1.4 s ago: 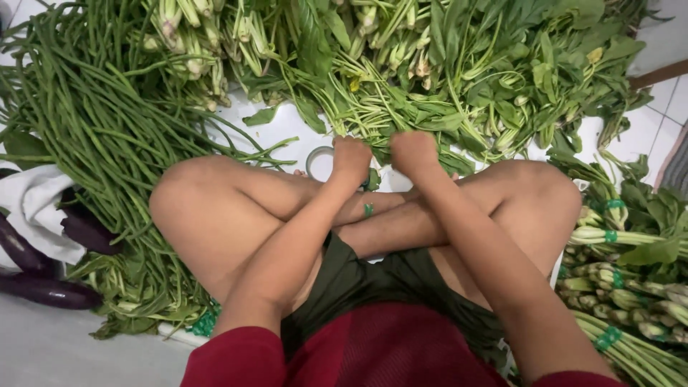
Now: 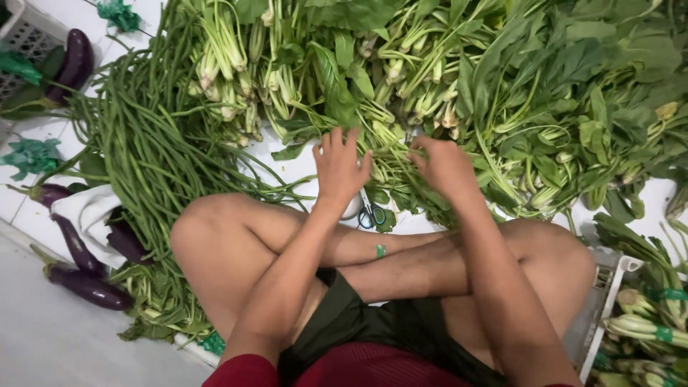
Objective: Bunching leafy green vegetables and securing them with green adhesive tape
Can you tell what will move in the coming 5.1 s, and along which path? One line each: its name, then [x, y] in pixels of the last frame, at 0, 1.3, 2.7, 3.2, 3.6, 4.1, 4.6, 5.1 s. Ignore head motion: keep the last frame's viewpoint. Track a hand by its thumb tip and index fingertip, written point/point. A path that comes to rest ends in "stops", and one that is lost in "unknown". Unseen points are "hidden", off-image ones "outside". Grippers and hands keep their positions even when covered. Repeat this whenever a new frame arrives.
small bunch of leafy greens: hidden [280, 156] [347, 173] [337, 180] [337, 178] [335, 185] [347, 172] [359, 182]
roll of green tape: [348, 207] [348, 207] [403, 210] [391, 215] [395, 213] [399, 206] [399, 197] [404, 202]
left hand: [368, 156]/[357, 131] [328, 181]/[332, 191] [387, 194]/[377, 214] [358, 189]/[367, 208] [364, 192]/[366, 206] [369, 200]/[358, 215] [374, 190]/[373, 208] [387, 203]/[378, 227]
right hand: [413, 161]/[413, 153] [391, 219]/[385, 212] [432, 219]/[418, 208] [412, 229]/[417, 207] [419, 225]/[425, 207] [427, 215]/[427, 186] [424, 203]/[426, 184] [431, 194]/[421, 182]

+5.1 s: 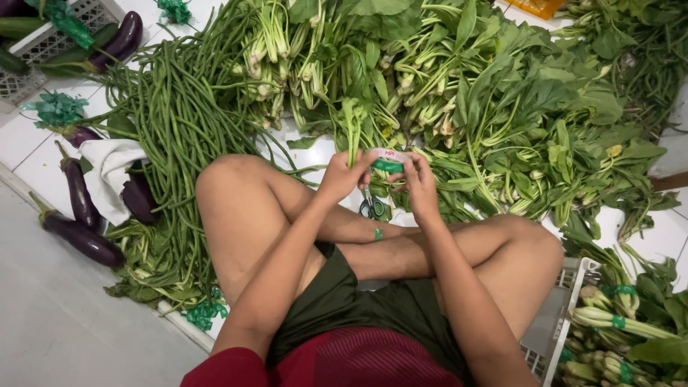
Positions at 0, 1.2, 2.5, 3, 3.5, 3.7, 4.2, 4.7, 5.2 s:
small bunch of leafy greens: [354, 131] [357, 143] [374, 142] [368, 140] [361, 145] [361, 150] [395, 194] [482, 164] [382, 71]
roll of green tape: [388, 160] [392, 164] [383, 186] [380, 188] [377, 200] [379, 208] [418, 240] [457, 222] [401, 156]
left hand: [374, 152]/[365, 174] [386, 175]/[374, 155] [384, 171]/[383, 163] [382, 171]/[380, 166] [383, 180]/[381, 169] [384, 188]/[381, 173] [419, 242]/[405, 229] [453, 225]/[440, 202] [395, 138]/[373, 129]
right hand: [410, 160]/[403, 154] [425, 156]/[400, 163] [405, 161]/[399, 164] [396, 165]/[402, 174] [392, 174]/[391, 173] [399, 183]/[403, 185] [437, 217]/[428, 204] [461, 194]/[453, 168] [422, 157]/[416, 143]

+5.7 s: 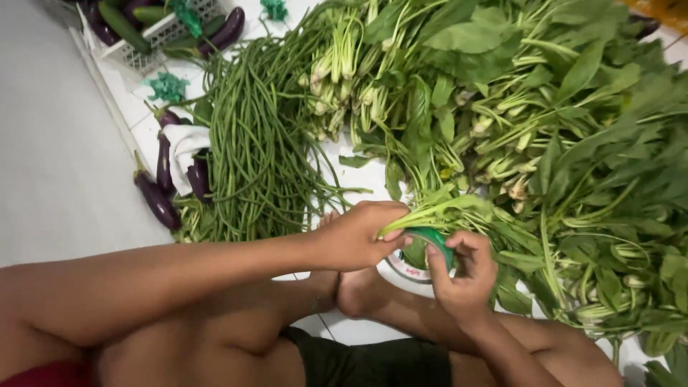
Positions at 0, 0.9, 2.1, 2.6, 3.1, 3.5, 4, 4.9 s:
small bunch of leafy greens: [432, 212] [436, 227] [436, 220] [417, 191] [419, 209] [428, 225] [429, 223] [425, 218]
roll of green tape: [420, 254] [428, 261] [422, 257] [410, 243] [399, 251] [406, 263] stops
left hand: [405, 239]/[389, 239] [403, 254]/[398, 254] [410, 252]/[386, 248] [394, 233]/[375, 234] [382, 234]/[373, 237] [393, 239]/[383, 246] [396, 240]/[388, 249] [396, 244]/[406, 241]
right hand: [429, 247]/[450, 243] [435, 263]/[456, 266] [432, 260]/[454, 280] [439, 250]/[439, 241] [418, 266]/[427, 245] [417, 261]/[435, 261] [423, 260]/[441, 258] [426, 259]/[441, 277]

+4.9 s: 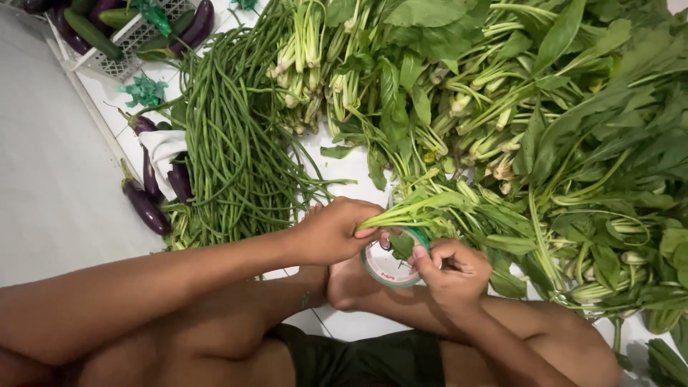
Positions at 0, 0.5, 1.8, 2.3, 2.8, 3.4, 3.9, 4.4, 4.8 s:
small bunch of leafy greens: [412, 210] [404, 202] [406, 210] [398, 201] [397, 204] [382, 191] [378, 207] [394, 191] [410, 202]
roll of green tape: [396, 256] [378, 250] [380, 251] [379, 244] [376, 247] [367, 229] [377, 246] [382, 267] [389, 258]
left hand: [383, 239]/[394, 235] [365, 229]/[364, 235] [362, 231]/[362, 239] [359, 225]/[357, 233] [360, 230]/[362, 237] [353, 216]/[354, 222] [365, 236]/[349, 234] [365, 222]/[367, 230] [379, 218]/[373, 228]
right hand: [419, 252]/[435, 269] [425, 246]/[426, 229] [414, 247]/[410, 243] [422, 245]/[416, 243] [411, 247]/[413, 243] [413, 261]/[412, 260] [397, 271]/[410, 267] [394, 269]/[399, 266] [395, 263]/[400, 263]

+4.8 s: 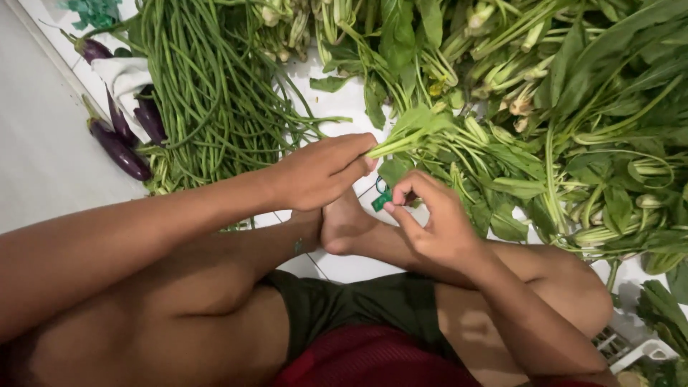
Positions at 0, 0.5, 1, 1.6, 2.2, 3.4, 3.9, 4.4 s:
small bunch of leafy greens: [406, 134] [432, 154] [421, 171] [392, 198] [400, 186] [420, 210] [433, 198] [434, 186]
roll of green tape: [383, 200] [381, 203] [378, 215] [357, 233] [376, 214] hidden [417, 176] [398, 171]
left hand: [370, 155]/[364, 167] [366, 182]/[395, 169] [382, 245]/[394, 189] [376, 248]/[375, 197] [366, 237]/[380, 193] [388, 208]/[411, 184] [391, 196]/[410, 182] [399, 184]/[400, 179]
right hand: [389, 205]/[395, 206] [394, 214]/[403, 212] [406, 219]/[419, 213] [395, 219]/[400, 216] [400, 202]/[405, 197] [410, 194]/[412, 181] [436, 162]/[420, 149] [442, 184]/[404, 146]

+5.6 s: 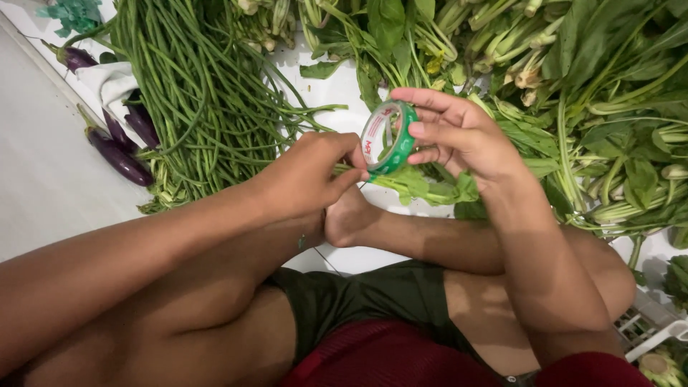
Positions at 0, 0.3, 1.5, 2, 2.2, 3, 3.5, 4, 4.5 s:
small bunch of leafy greens: [411, 184] [413, 180] [387, 123] [363, 92] [354, 81] [343, 92] [347, 98] [349, 92] [345, 89]
roll of green tape: [388, 138] [389, 133] [355, 171] [338, 107] [328, 128] [324, 141] [330, 147] [332, 141] [332, 139]
dark-handled scissors: [382, 137] [382, 137] [382, 137] [382, 137] [395, 148] [393, 132] [392, 140] [388, 156] [396, 144]
left hand: [359, 178]/[359, 171] [355, 171]/[353, 164] [344, 133]/[353, 121] [326, 111]/[325, 103] [307, 104]/[312, 104] [304, 112]/[309, 110] [312, 120]/[316, 117] [313, 113]/[315, 112] [310, 112]/[311, 109]
right hand: [418, 129]/[398, 93] [415, 132]/[400, 89] [393, 215]/[367, 219] [392, 179]/[398, 166] [396, 177]/[404, 155] [407, 161]/[411, 143] [394, 169]/[406, 163] [392, 156]/[401, 153] [429, 134]/[422, 145]

